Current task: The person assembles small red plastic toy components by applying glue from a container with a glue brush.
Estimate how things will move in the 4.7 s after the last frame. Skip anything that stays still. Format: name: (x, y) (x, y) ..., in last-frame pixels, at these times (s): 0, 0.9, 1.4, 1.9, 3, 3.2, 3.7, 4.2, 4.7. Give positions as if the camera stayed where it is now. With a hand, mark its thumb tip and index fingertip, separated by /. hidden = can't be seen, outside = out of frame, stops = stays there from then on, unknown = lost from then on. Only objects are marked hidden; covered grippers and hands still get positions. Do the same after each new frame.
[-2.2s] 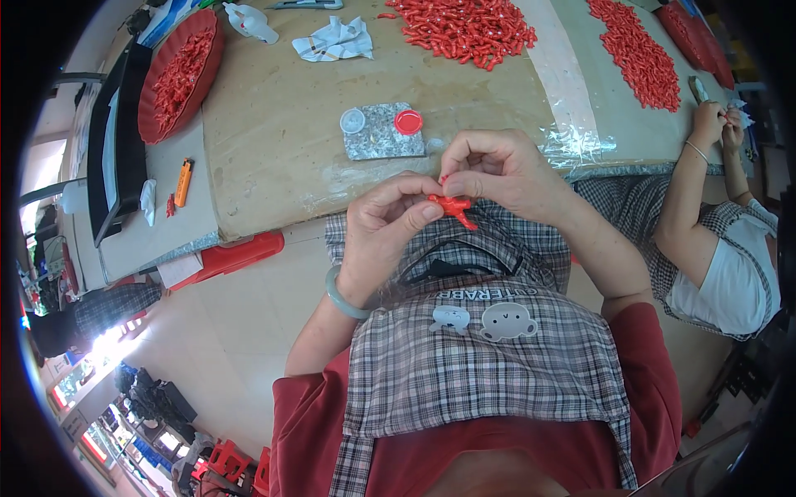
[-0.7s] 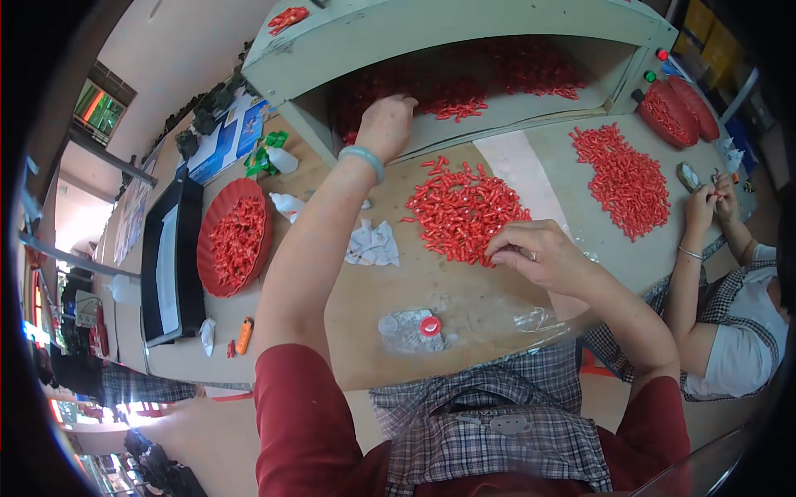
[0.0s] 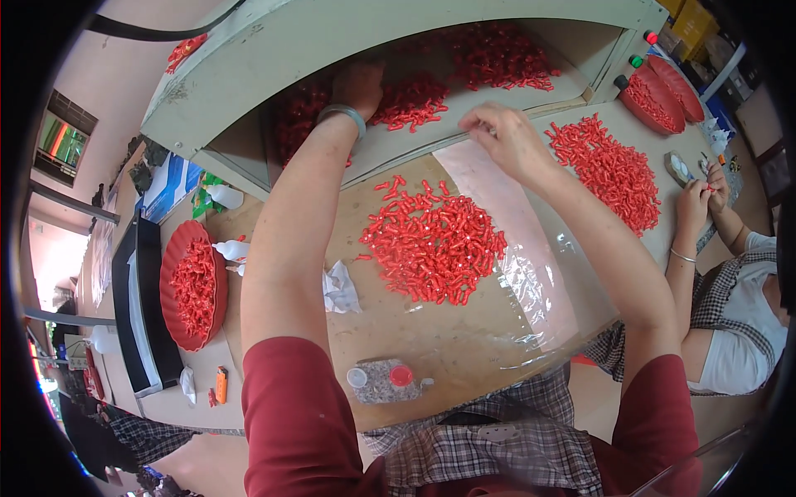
red plastic toy body: hidden (368, 169) (374, 273) (392, 407) (392, 419) (392, 415) (373, 422) (376, 415) (374, 415)
small red plastic toy limb: hidden (438, 101) (426, 123) (430, 398) (431, 392) (431, 380) (420, 373) (408, 370) hidden
left hand: (375, 78)/(379, 72) (366, 158)/(369, 130) (371, 263)/(390, 236) (424, 404)/(417, 386) (398, 440)/(402, 387) (392, 432)/(395, 383) (378, 429)/(372, 405) (384, 427)/(383, 398) (377, 423)/(379, 402)
right hand: (472, 134)/(466, 125) (449, 98)/(443, 94) (443, 124)/(435, 113) (434, 400)/(428, 389) (441, 389)/(433, 386) (441, 377)/(433, 374) (431, 371)/(425, 366) (432, 369)/(415, 367) (434, 375)/(413, 375)

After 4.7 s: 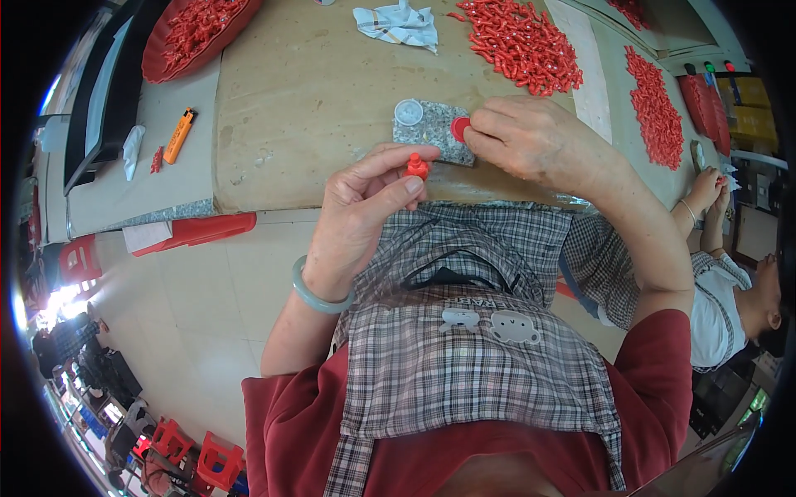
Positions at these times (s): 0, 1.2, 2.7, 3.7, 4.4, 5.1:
red plastic toy body: (417, 168) (450, 174) (474, 207) (470, 212) stops
small red plastic toy limb: hidden (499, 158) (486, 209) (487, 220) stops
left hand: (416, 182)/(432, 151) (440, 177)/(450, 152) (470, 218)/(477, 196) (465, 223)/(468, 202) (465, 225)/(468, 210) (466, 224)/(469, 209)
right hand: (497, 150)/(480, 136) (511, 162)/(510, 151) (497, 218)/(501, 210) (485, 223)/(491, 207) (480, 230)/(485, 215) (480, 226)/(482, 216)

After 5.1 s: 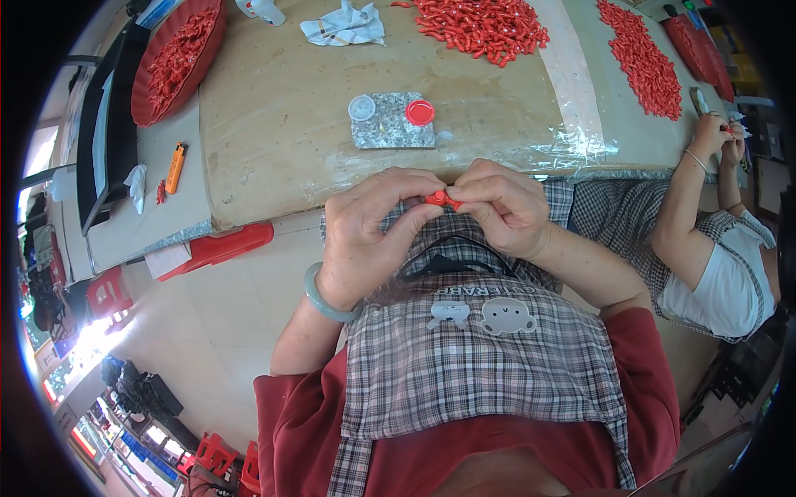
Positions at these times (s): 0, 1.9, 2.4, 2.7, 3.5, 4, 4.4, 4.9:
red plastic toy body: (437, 198) (440, 198) (440, 201) (437, 197) (434, 192) (430, 190) (428, 176) (418, 170)
small red plastic toy limb: (454, 203) (456, 204) (449, 194) (451, 197) (444, 191) (438, 184) (447, 174) hidden
left hand: (435, 206)/(434, 190) (437, 206)/(434, 192) (433, 209)/(435, 194) (427, 205)/(430, 190) (426, 201)/(430, 188) (424, 192)/(428, 181) (429, 193)/(426, 163) (405, 177)/(410, 149)
right hand: (452, 207)/(451, 196) (452, 204)/(453, 191) (459, 211)/(457, 198) (454, 215)/(454, 199) (457, 206)/(453, 187) (451, 203)/(443, 187) (447, 186)/(443, 169) (468, 146)/(457, 138)

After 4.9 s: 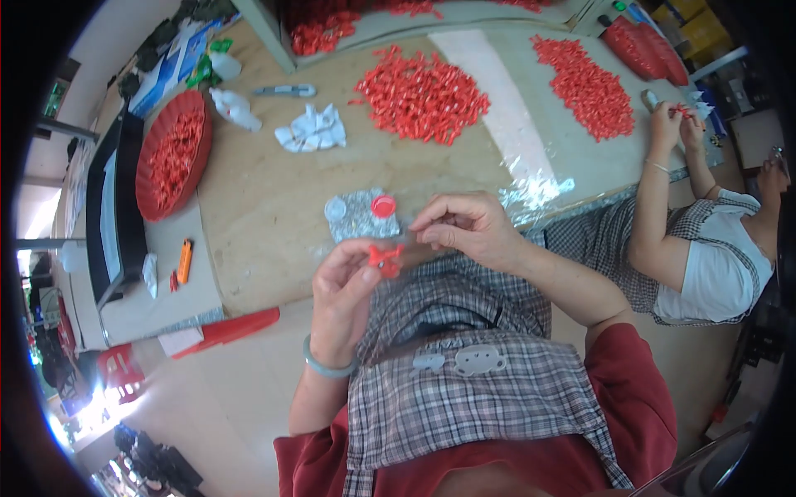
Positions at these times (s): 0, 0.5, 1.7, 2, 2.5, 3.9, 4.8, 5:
red plastic toy body: (386, 261) (366, 267) (376, 254) (376, 256) (374, 263) (368, 264) (375, 256) (386, 258)
small red plastic toy limb: hidden hidden (439, 132) (408, 249) (404, 252) (391, 198) (408, 226) (417, 244)
left hand: (375, 269)/(378, 243) (358, 280)/(357, 250) (391, 262)/(392, 241) (393, 253)/(401, 248) (394, 262)/(397, 245) (371, 271)/(377, 250) (371, 264)/(373, 243) (383, 266)/(383, 245)
right hand: (426, 231)/(416, 226) (503, 21)/(496, 13) (457, 123)/(442, 121) (415, 242)/(406, 240) (413, 244)/(405, 239) (397, 187)/(400, 186) (415, 215)/(408, 216) (425, 236)/(418, 234)

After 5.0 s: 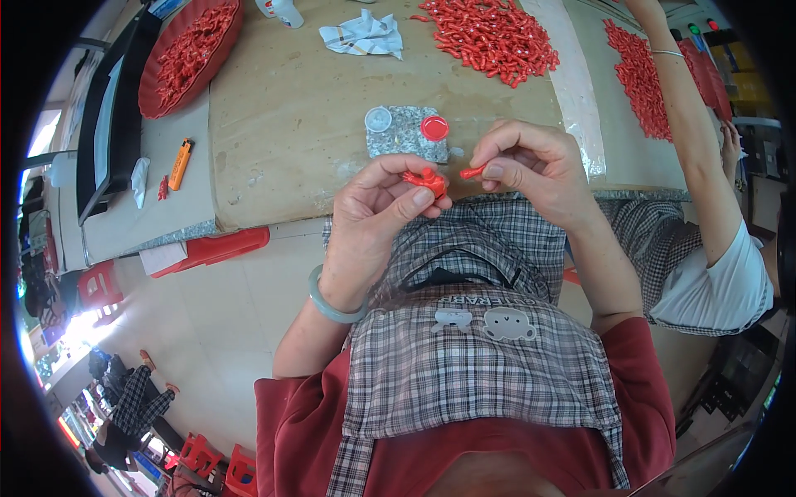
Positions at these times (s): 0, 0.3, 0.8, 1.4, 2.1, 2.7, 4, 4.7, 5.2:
red plastic toy body: (430, 181) (439, 187) (444, 191) (451, 201) (454, 217) stops
small red plastic toy limb: (471, 173) (466, 189) (465, 191) (469, 203) (468, 217) (471, 218) (469, 215) (462, 221) (465, 222)
left hand: (426, 190)/(428, 167) (435, 194)/(437, 171) (439, 197)/(443, 174) (447, 212)/(453, 189) (451, 224)/(453, 208) (448, 218)/(450, 205) (445, 215)/(447, 202) (443, 224)/(450, 213) (440, 219)/(443, 208)
right hand: (483, 166)/(475, 162) (479, 183)/(474, 177) (478, 188)/(472, 181) (476, 207)/(479, 192) (471, 222)/(479, 209) (464, 221)/(472, 208) (461, 218)/(469, 206) (464, 228)/(472, 219) (463, 225)/(471, 212)

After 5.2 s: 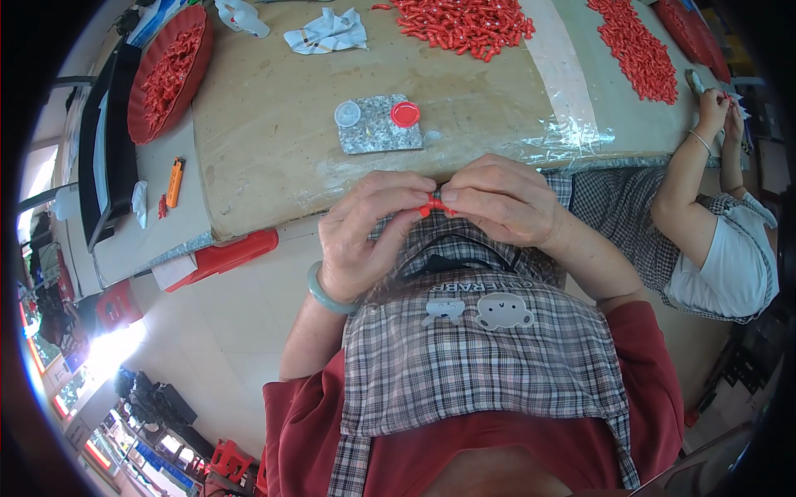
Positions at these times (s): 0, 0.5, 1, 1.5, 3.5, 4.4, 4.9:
left hand: (420, 206)/(418, 195) (421, 215)/(425, 203) stops

